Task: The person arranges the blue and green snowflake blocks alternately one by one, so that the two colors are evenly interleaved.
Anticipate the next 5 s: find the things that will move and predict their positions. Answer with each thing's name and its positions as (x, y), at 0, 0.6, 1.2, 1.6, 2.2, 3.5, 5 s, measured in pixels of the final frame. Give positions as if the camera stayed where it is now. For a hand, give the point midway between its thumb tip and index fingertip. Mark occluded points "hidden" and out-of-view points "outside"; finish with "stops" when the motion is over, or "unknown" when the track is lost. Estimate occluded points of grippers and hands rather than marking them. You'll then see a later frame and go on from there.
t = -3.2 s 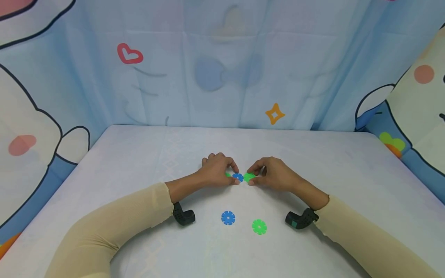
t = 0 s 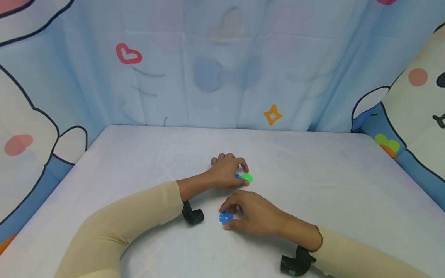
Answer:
blue snowflake block: (226, 218) (227, 218) (228, 219) (229, 220) (232, 224) (260, 176) (258, 176)
right hand: (236, 217) (238, 217) (239, 217) (240, 219) (243, 224) (270, 178) (268, 176)

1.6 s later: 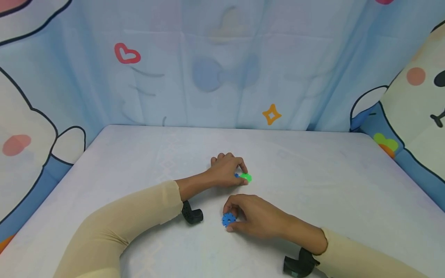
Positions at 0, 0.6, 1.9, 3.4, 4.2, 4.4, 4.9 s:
blue snowflake block: (229, 220) (231, 223) (259, 176) stops
right hand: (239, 219) (242, 224) (269, 177) (267, 175) (268, 175) (270, 182) (267, 206)

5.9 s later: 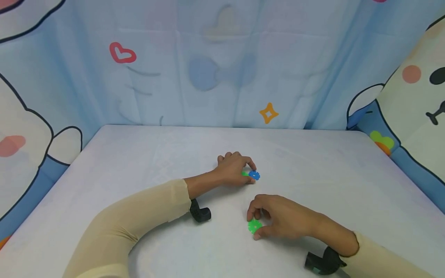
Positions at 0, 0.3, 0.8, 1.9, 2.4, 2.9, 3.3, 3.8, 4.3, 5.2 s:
green snowflake block: (255, 226) (256, 226) (255, 227) (256, 228) (256, 229) (258, 218) (267, 188) (268, 175) (265, 174) (265, 173)
right hand: (263, 226) (266, 226) (267, 226) (264, 230) (264, 229) (265, 217) (275, 188) (277, 176) (274, 173) (274, 172)

